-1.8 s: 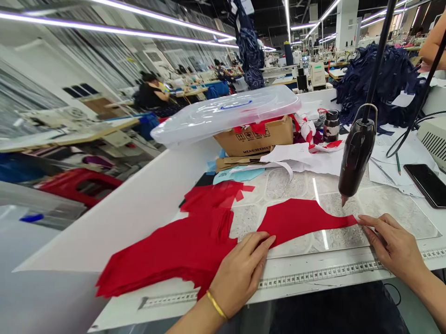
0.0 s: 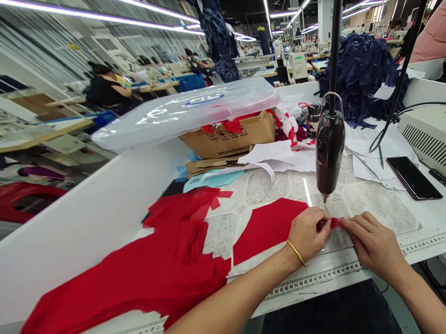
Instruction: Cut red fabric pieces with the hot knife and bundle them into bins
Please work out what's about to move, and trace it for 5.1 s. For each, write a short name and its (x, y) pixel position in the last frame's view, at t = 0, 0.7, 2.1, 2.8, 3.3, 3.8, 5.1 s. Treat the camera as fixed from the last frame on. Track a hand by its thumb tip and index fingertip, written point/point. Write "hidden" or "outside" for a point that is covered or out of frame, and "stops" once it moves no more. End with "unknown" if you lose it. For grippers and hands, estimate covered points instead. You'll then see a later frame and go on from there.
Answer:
red fabric panel: (273, 225) (272, 226) (276, 226) (275, 227) (284, 219) (280, 226) (278, 229)
left hand: (327, 221)/(329, 228) (323, 216)/(324, 224) (331, 224)/(334, 230) (331, 228)/(340, 225) (307, 244)/(315, 236) (348, 238)/(348, 233) (342, 225)/(338, 243)
right hand: (352, 228)/(335, 218) (349, 228)/(336, 226) (359, 230)/(348, 228) (371, 233)/(352, 222) (365, 236)/(351, 229) (357, 228)/(358, 237) (354, 226)/(353, 242)

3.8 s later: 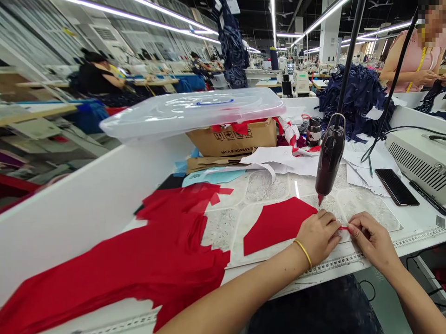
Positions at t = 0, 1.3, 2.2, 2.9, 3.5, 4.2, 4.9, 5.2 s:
red fabric panel: (280, 222) (281, 223) (280, 222) (280, 222) (280, 223) (280, 222) (291, 209) (300, 220)
left hand: (341, 235)/(340, 231) (336, 221)/(332, 237) (337, 222)/(335, 234) (336, 221)/(333, 233) (336, 221)/(332, 233) (337, 222)/(333, 233) (311, 223)/(318, 219) (281, 247)/(286, 230)
right hand: (349, 223)/(349, 233) (347, 219)/(345, 236) (343, 221)/(344, 234) (341, 226)/(339, 229) (340, 226)/(339, 230) (340, 225)/(338, 228) (357, 226)/(349, 228) (359, 229)/(350, 225)

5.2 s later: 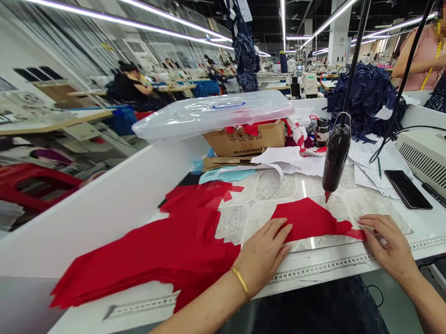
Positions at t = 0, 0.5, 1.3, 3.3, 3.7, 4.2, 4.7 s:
red fabric panel: (307, 219) (297, 225) (308, 246) (296, 242) stops
sheer red mesh piece: hidden hidden hidden (207, 199) (202, 190) (242, 221) (289, 239)
left hand: (288, 243)/(293, 228) (271, 260)/(275, 240) (253, 262)/(263, 260) (219, 199)/(228, 195) (207, 169)/(210, 173) (289, 220)/(290, 222) (327, 274)/(326, 251)
right hand: (365, 230)/(356, 225) (357, 241)/(352, 228) (371, 243)/(367, 246) unknown

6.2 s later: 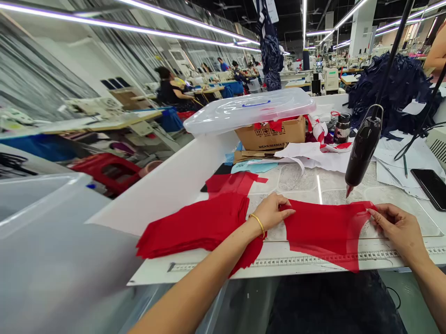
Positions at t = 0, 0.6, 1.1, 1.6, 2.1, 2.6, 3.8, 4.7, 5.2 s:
sheer red mesh piece: (325, 234) (325, 232) (323, 230) (320, 229) (320, 229) (320, 229) (324, 230) (320, 230) (255, 182)
left hand: (292, 211)/(289, 214) (288, 206)/(288, 208) (287, 205)/(284, 207) (287, 203)/(283, 208) (288, 203)/(283, 207) (287, 203)/(283, 207) (284, 204)/(281, 207) (284, 202)/(281, 205) (224, 141)/(220, 146)
right hand: (368, 210)/(369, 212) (366, 202)/(368, 209) (363, 203)/(364, 204) (368, 198)/(368, 201) (372, 199)/(372, 196) (368, 203)/(370, 198) (375, 206)/(373, 203) (380, 208)/(375, 203) unknown

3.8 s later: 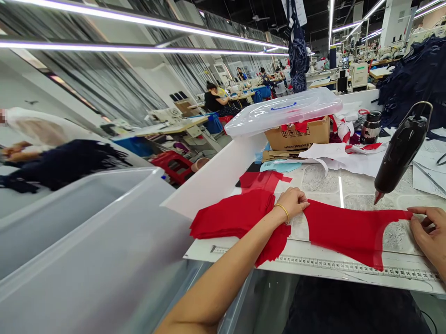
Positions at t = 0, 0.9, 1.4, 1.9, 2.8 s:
sheer red mesh piece: (346, 235) (343, 233) (280, 180) (262, 179) (262, 179)
left hand: (307, 204)/(304, 207) (308, 202)/(305, 205) (257, 143)/(253, 146) (257, 159)/(255, 161) (320, 211)/(321, 202)

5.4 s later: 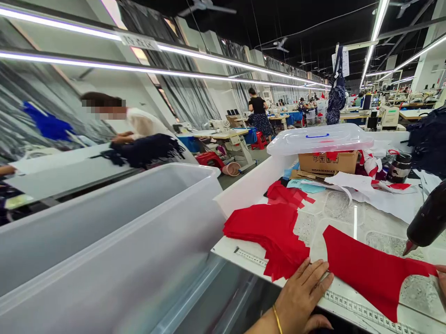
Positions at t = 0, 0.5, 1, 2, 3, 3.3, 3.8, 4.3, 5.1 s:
light blue paper ticket with QR codes: (307, 186) (307, 186) (315, 173) (398, 300) (381, 271) (386, 275) (383, 280) stops
left hand: outside/(335, 274) (315, 213)/(318, 214) (314, 171)/(313, 169) (364, 298)/(387, 291) (391, 299)/(395, 270) (417, 331)/(411, 289) outside outside (356, 310)/outside

